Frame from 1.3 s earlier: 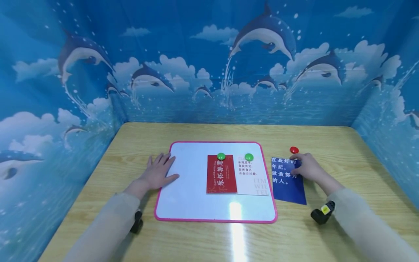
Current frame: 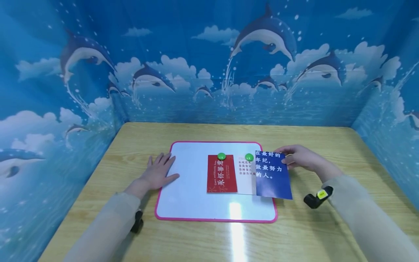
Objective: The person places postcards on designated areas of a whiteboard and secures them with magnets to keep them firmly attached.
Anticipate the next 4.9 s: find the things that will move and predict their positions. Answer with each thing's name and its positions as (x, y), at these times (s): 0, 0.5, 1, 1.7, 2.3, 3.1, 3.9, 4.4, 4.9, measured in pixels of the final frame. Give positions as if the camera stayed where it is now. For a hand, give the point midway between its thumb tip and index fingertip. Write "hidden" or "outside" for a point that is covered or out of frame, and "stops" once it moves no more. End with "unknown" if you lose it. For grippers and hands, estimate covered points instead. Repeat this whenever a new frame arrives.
blue postcard with white text: (272, 175) (241, 171) (211, 167) (197, 168) (191, 170) stops
right hand: (278, 157) (247, 153) (218, 149) (207, 150) (202, 153) (200, 146) (224, 140) (240, 140) (253, 140)

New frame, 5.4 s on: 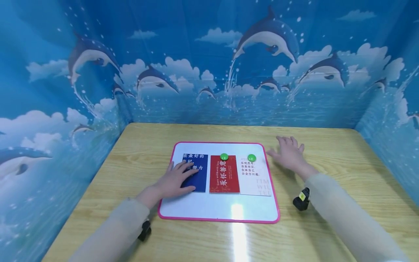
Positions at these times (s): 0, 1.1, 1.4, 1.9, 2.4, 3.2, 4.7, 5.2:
red round magnet: (296, 151) (296, 151) (297, 152) (296, 151) (291, 150) (260, 143) (199, 151) (197, 153)
right hand: (273, 143) (297, 153) (298, 153) (297, 152) (292, 152) (261, 145) (198, 151) (197, 153)

